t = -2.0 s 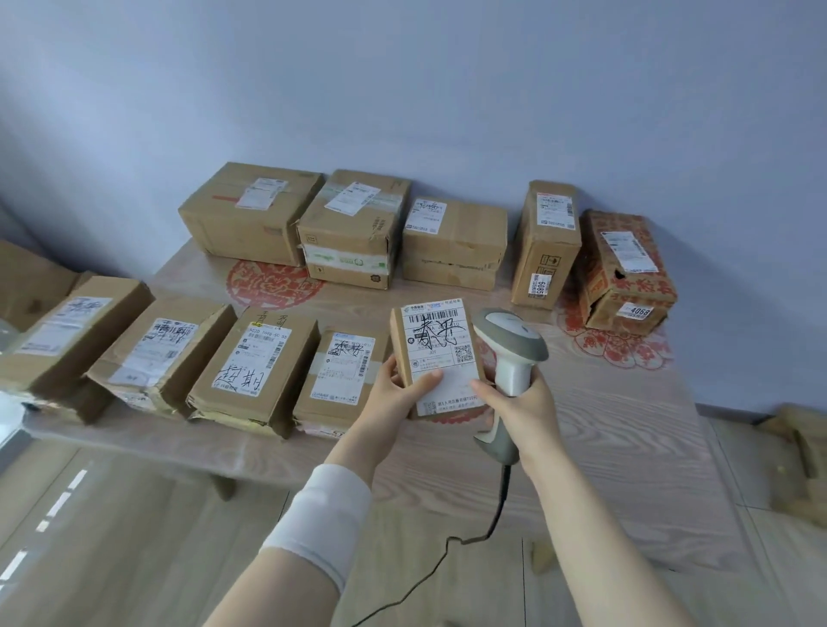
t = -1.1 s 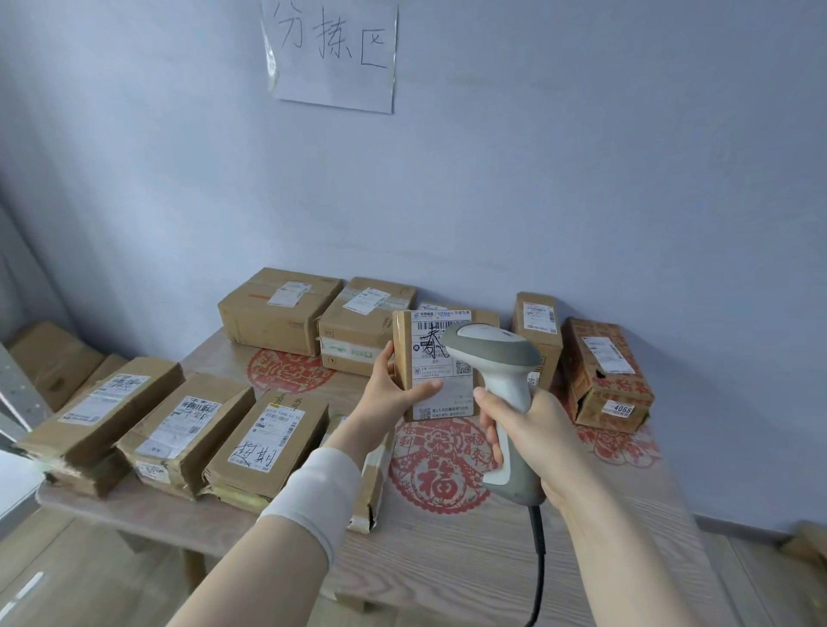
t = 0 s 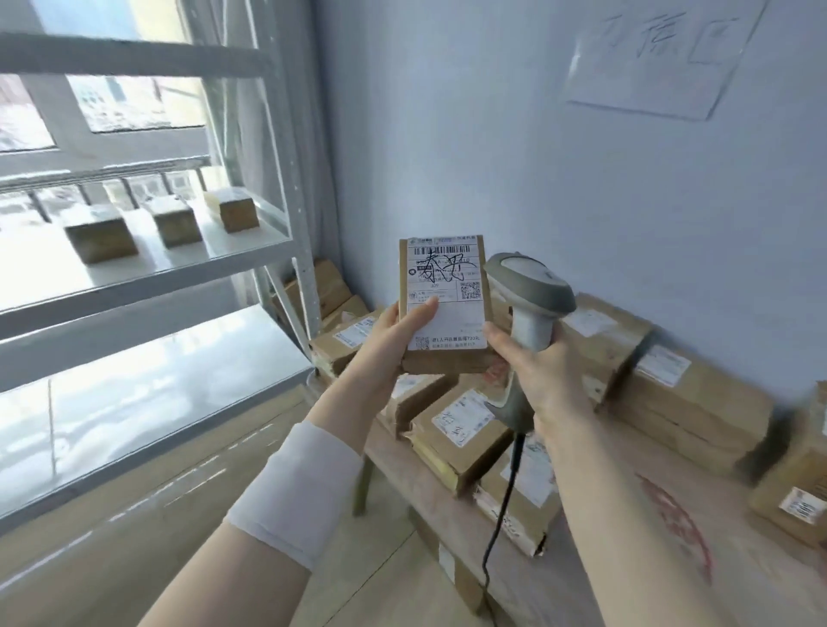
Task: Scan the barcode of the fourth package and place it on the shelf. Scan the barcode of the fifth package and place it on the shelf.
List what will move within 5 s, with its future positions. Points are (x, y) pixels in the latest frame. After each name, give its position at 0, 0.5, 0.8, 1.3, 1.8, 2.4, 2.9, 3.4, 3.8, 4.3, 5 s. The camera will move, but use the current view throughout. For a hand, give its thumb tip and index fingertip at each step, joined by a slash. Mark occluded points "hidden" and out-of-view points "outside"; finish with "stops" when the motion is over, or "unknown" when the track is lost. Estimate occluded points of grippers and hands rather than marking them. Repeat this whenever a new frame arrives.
gray handheld barcode scanner: (530, 331) (241, 234) (145, 225) (63, 221) (30, 248) (40, 239) (53, 212) (53, 201) (68, 203) (208, 241) (511, 427)
small cardboard box with scribbled white label: (445, 301) (161, 224) (74, 224) outside outside outside outside outside stops
left hand: (437, 303)/(436, 303) (162, 243)/(144, 232) (66, 235)/(63, 235) outside outside outside (8, 275)/(1, 236) (10, 262)/outside (8, 215)/outside (183, 224)/(197, 230) (497, 379)/(505, 380)
right hand: (483, 318)/(507, 310) (205, 227)/(222, 230) (110, 220)/(125, 226) (24, 217)/(40, 225) outside/(9, 252) (10, 234)/(25, 237) (22, 203)/(35, 212) (30, 196)/(35, 198) (43, 193)/(49, 202) (197, 225)/(202, 241) (510, 399)/(500, 405)

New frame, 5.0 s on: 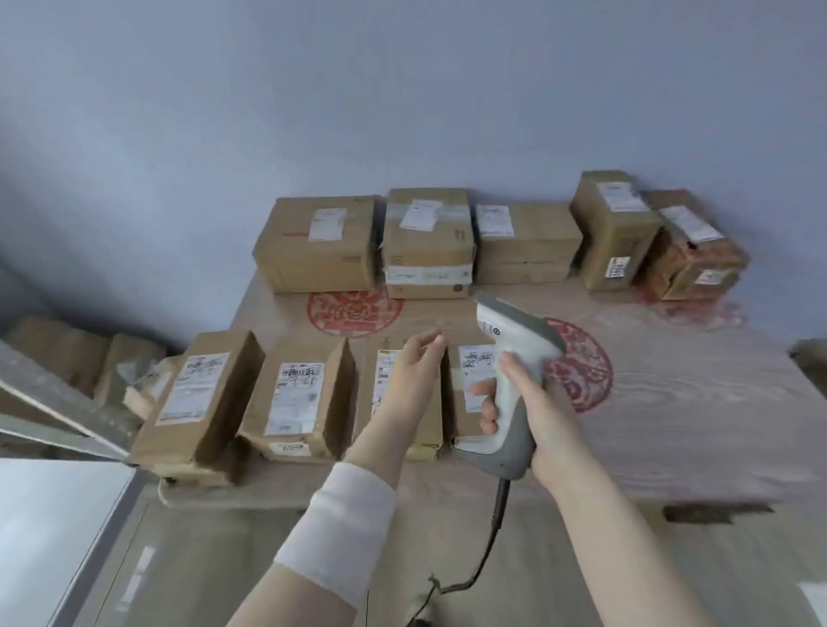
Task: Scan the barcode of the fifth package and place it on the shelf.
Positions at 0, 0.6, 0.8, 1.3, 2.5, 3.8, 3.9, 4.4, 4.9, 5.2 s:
gray handheld barcode scanner: (516, 381) (576, 373) (554, 386) (606, 356) (690, 242) (303, 281) (170, 325) outside hidden hidden
heavily taped cardboard box with blue-topped label: (474, 392) (491, 381) (488, 384) (545, 342) (541, 234) (120, 334) outside outside hidden hidden
left hand: (444, 337)/(441, 330) (480, 372)/(439, 371) (476, 381)/(439, 386) (518, 349)/(491, 351) (539, 274)/(475, 238) (70, 404)/(104, 381) outside unknown
right hand: (493, 353)/(484, 367) (556, 364)/(555, 366) (530, 384)/(534, 394) (576, 364)/(586, 358) (651, 237)/(655, 249) (228, 303)/(249, 292) (62, 357)/(107, 348) outside unknown

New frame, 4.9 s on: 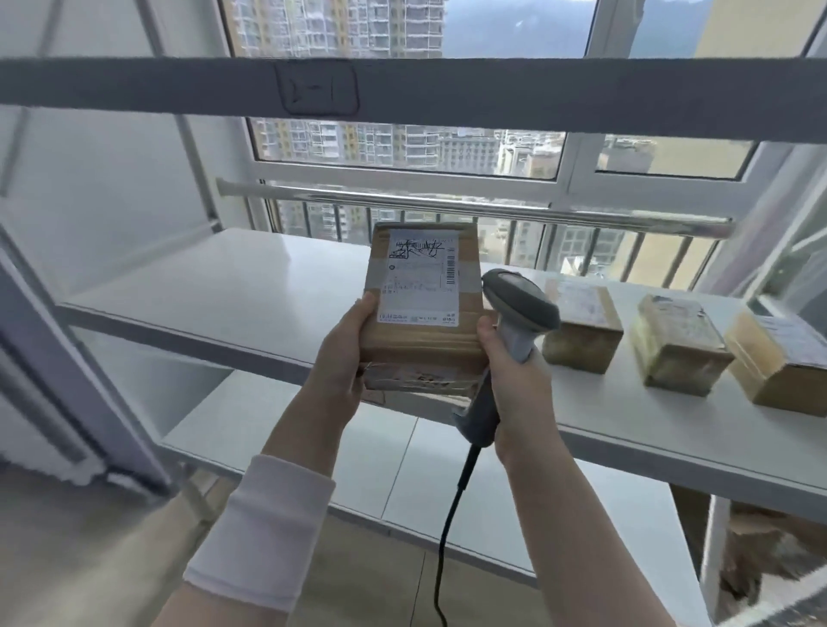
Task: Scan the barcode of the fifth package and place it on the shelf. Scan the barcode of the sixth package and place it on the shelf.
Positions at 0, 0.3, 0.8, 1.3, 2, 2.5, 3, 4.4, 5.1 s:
gray handheld barcode scanner: (512, 346) (435, 317) (398, 337) (419, 314) (434, 300) (445, 316) outside hidden hidden
heavily taped cardboard box with blue-topped label: (423, 305) (373, 293) (367, 321) (364, 314) (383, 290) stops
left hand: (378, 298)/(403, 306) (331, 274)/(350, 284) (331, 295)/(348, 307) (353, 337)/(371, 289) (377, 307)/(390, 268) (399, 261)/(401, 237) (634, 496)/(656, 504) unknown
right hand: (477, 318)/(481, 331) (407, 296)/(418, 301) (381, 317)/(389, 328) (404, 293)/(415, 301) (418, 282)/(426, 289) (437, 302)/(432, 305) (695, 606)/(668, 591) unknown

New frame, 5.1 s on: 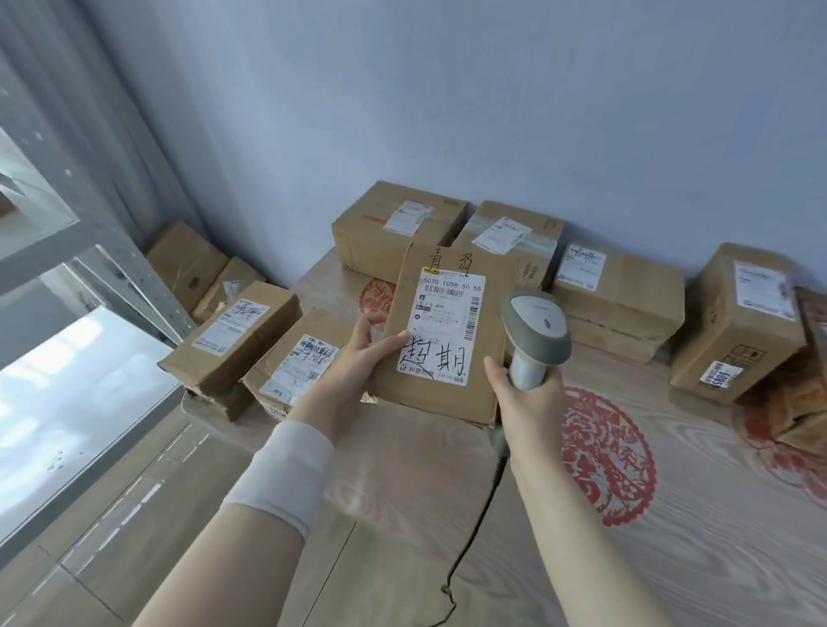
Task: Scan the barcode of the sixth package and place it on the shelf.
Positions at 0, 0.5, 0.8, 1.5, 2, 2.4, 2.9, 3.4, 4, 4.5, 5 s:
gray handheld barcode scanner: (527, 365) (535, 350) (574, 320) (483, 315) (484, 325) (406, 286) outside outside outside outside outside
cardboard box with yellow-marked label and large handwriting: (442, 334) (432, 317) (423, 285) (408, 258) (392, 257) (254, 253) outside hidden hidden hidden hidden
left hand: (409, 334)/(400, 322) (402, 329)/(388, 305) (397, 314)/(371, 263) (385, 290)/(341, 235) (369, 285)/(320, 237) (221, 286)/(200, 263) outside unknown
right hand: (487, 356)/(515, 348) (490, 341)/(513, 334) (535, 297)/(533, 302) (429, 287)/(435, 330) (430, 289)/(429, 317) (350, 269)/(361, 270) outside outside unknown

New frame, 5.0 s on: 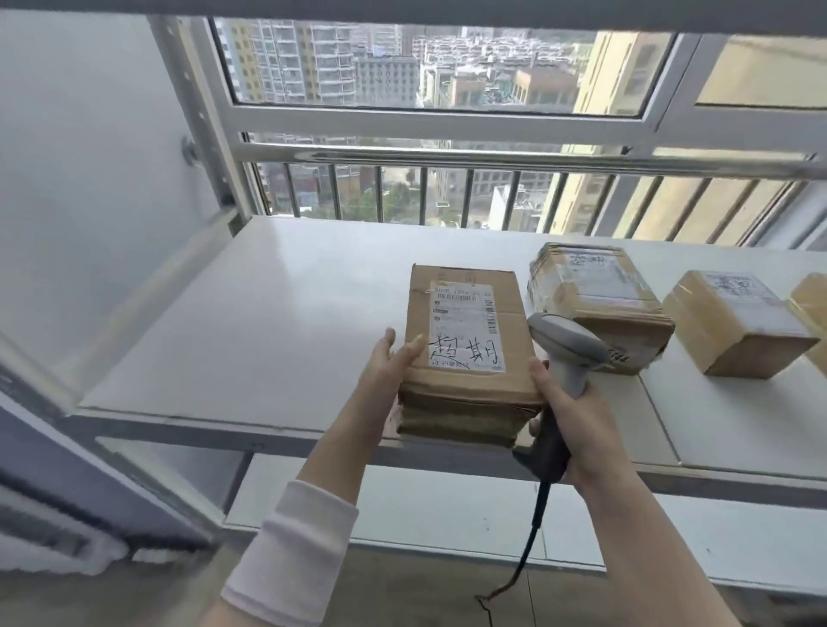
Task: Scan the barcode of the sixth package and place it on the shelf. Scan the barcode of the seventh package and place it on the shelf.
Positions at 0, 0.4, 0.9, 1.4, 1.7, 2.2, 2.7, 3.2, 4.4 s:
gray handheld barcode scanner: (562, 385) (560, 386) (543, 335) (588, 317) (644, 338) outside hidden hidden hidden
cardboard box with yellow-marked label and large handwriting: (465, 352) (466, 348) (460, 308) (457, 289) (457, 285) (450, 294) stops
left hand: (435, 333)/(405, 325) (460, 410)/(445, 334) (452, 356)/(442, 298) (446, 331)/(435, 278) (450, 329)/(433, 268) outside outside unknown
right hand: (527, 358)/(533, 369) (501, 392)/(531, 379) (492, 334)/(519, 321) (567, 284)/(553, 297) (628, 303)/(613, 308) outside unknown

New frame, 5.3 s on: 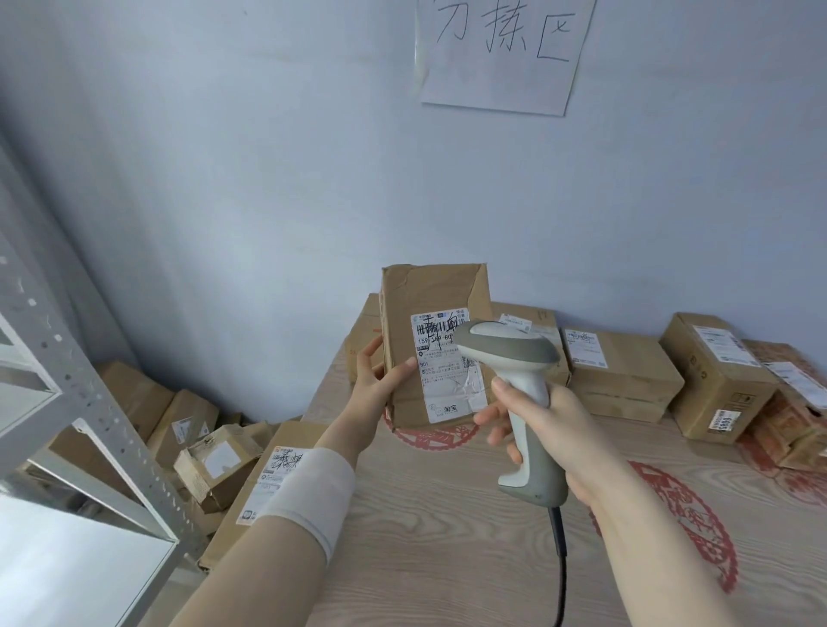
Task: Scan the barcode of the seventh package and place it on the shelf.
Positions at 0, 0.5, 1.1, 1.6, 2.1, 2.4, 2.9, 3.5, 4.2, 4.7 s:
gray handheld barcode scanner: (522, 401) (531, 403) (483, 405) outside hidden hidden hidden hidden hidden hidden
creased cardboard box with scribbled barcode label: (437, 345) (437, 345) (353, 356) outside hidden hidden hidden hidden hidden hidden
left hand: (421, 364)/(388, 338) (419, 362)/(386, 336) (325, 380)/(300, 365) outside unknown
right hand: (488, 380)/(482, 397) (492, 384)/(490, 399) (440, 407)/(445, 392) outside unknown

